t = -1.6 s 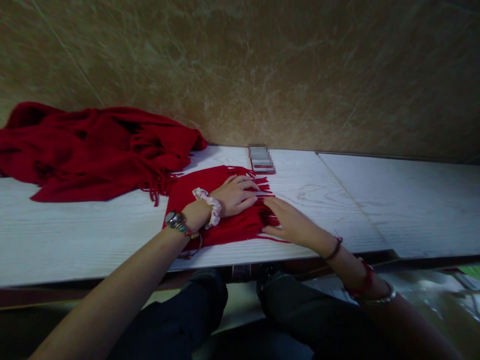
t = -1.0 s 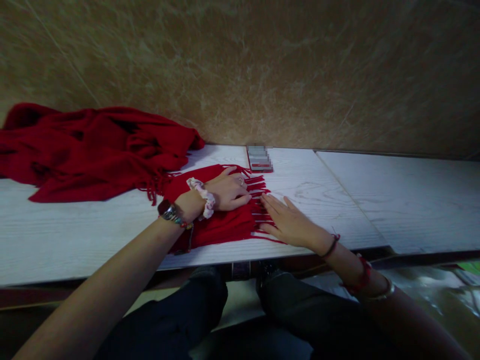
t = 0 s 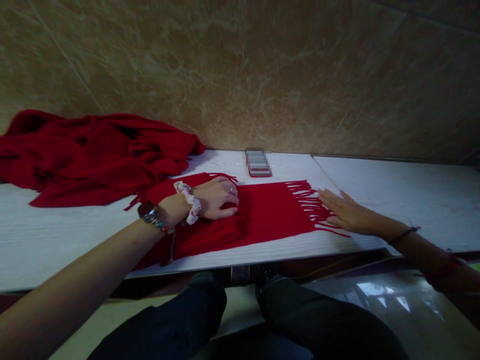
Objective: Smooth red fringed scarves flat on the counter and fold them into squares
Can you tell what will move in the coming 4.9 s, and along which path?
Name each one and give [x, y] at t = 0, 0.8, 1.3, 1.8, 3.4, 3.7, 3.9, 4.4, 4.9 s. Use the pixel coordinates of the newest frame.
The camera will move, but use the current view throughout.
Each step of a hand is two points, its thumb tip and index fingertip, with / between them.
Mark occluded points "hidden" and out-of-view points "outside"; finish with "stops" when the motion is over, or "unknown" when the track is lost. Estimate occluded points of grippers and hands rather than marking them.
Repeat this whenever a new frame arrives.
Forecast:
red fringed scarf: [229, 220] [236, 217] [231, 213] [230, 215] [205, 218] [208, 217] [207, 224] stops
left hand: [237, 210]/[233, 211] [224, 220]/[215, 228] [200, 218]/[206, 219] [217, 206]/[222, 200] unknown
right hand: [324, 218]/[316, 193] [291, 215]/[286, 196] [337, 207]/[327, 190] [306, 196]/[300, 178] [240, 215]/[239, 196] [255, 207]/[251, 192] [262, 205]/[258, 191] unknown

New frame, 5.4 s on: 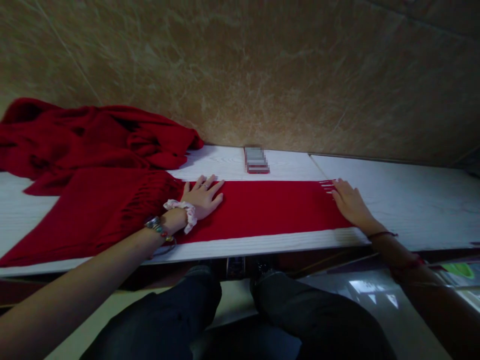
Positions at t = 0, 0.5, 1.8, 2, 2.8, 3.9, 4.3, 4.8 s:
red fringed scarf: [206, 218] [196, 199] [193, 200] [196, 200] [200, 203] [214, 211] [214, 211] [209, 211]
left hand: [222, 193]/[223, 181] [254, 198]/[255, 186] unknown
right hand: [333, 192]/[331, 183] [310, 207]/[303, 195] [358, 206]/[354, 205] [355, 199]/[350, 194] [304, 187]/[302, 177] [304, 185]/[303, 175] [256, 200]/[250, 187] [266, 198]/[261, 186]

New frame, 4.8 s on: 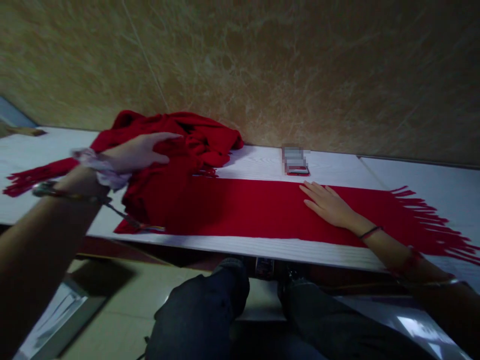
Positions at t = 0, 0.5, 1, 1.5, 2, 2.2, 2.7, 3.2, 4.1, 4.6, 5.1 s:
red fringed scarf: [247, 208] [239, 207] [248, 208] [248, 208] [247, 208] [248, 208] [232, 196] [230, 196] [228, 197] [243, 207] [245, 205]
right hand: [305, 202]/[298, 188] [308, 202]/[302, 188] [302, 207]/[295, 192] [275, 205]/[275, 185] [353, 201]/[350, 189] [357, 196]/[357, 185] [320, 210]/[314, 194] [317, 198]/[317, 182] [363, 201]/[365, 190] [332, 191]/[324, 182] [336, 186]/[334, 185]

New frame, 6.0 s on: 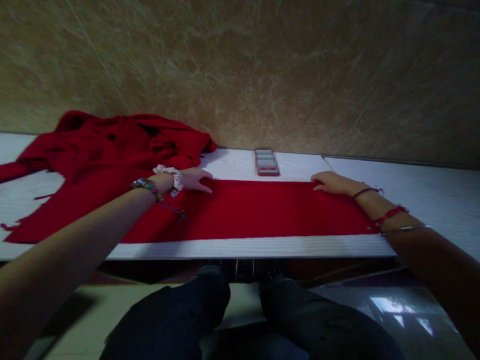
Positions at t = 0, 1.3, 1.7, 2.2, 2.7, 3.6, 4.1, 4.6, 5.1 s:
red fringed scarf: [217, 209] [220, 220] [221, 219] [225, 194] [223, 195] [222, 199] [222, 201] stops
left hand: [214, 192]/[209, 182] [202, 220]/[224, 206] [218, 217]/[236, 207] [220, 192]/[233, 185] [220, 193]/[231, 188] [220, 203]/[232, 196] [219, 212]/[233, 205] stops
right hand: [314, 188]/[314, 189] [332, 218]/[320, 207] [302, 221]/[289, 208] [292, 201]/[286, 186] [303, 195]/[288, 189] [312, 200]/[298, 193] [314, 209]/[298, 205] [316, 212]/[301, 210] [318, 210]/[303, 208]

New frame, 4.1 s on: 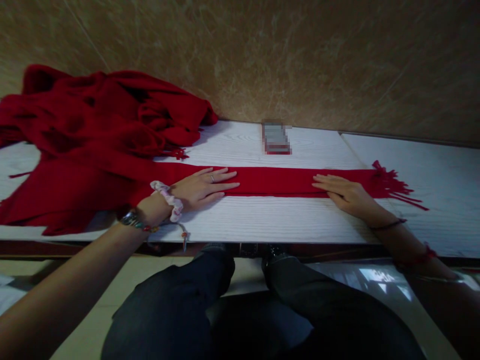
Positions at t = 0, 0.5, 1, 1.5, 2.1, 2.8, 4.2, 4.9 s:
red fringed scarf: [225, 181] [224, 182] [224, 183] [225, 184] [204, 176] [206, 179] stops
left hand: [222, 193]/[238, 186] [222, 195]/[237, 188] [222, 196]/[237, 188] [229, 186]/[245, 183] [250, 197]/[264, 186] [277, 189]/[286, 176] [274, 193]/[280, 174] [300, 198]/[306, 183]
right hand: [327, 192]/[310, 187] [329, 196]/[313, 193] [332, 194]/[316, 190] [329, 197]/[314, 195] [336, 199]/[317, 194] [296, 192]/[292, 174] [362, 184]/[363, 173] [384, 202]/[362, 187]

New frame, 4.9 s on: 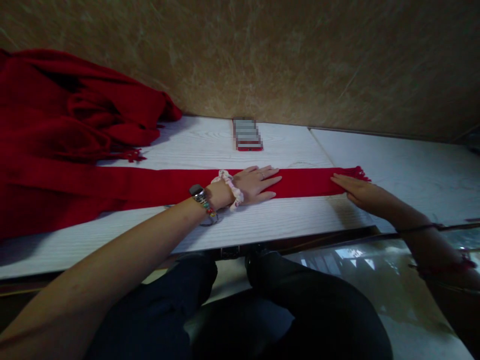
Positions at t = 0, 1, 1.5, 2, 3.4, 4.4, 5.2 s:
left hand: [273, 195]/[279, 179] [299, 192]/[306, 182] [290, 194]/[304, 190] stops
right hand: [347, 192]/[329, 179] [356, 184]/[341, 177] [356, 194]/[343, 189] [342, 176]/[331, 175] [341, 173]/[331, 173] [357, 178]/[345, 170] [370, 182]/[370, 180]

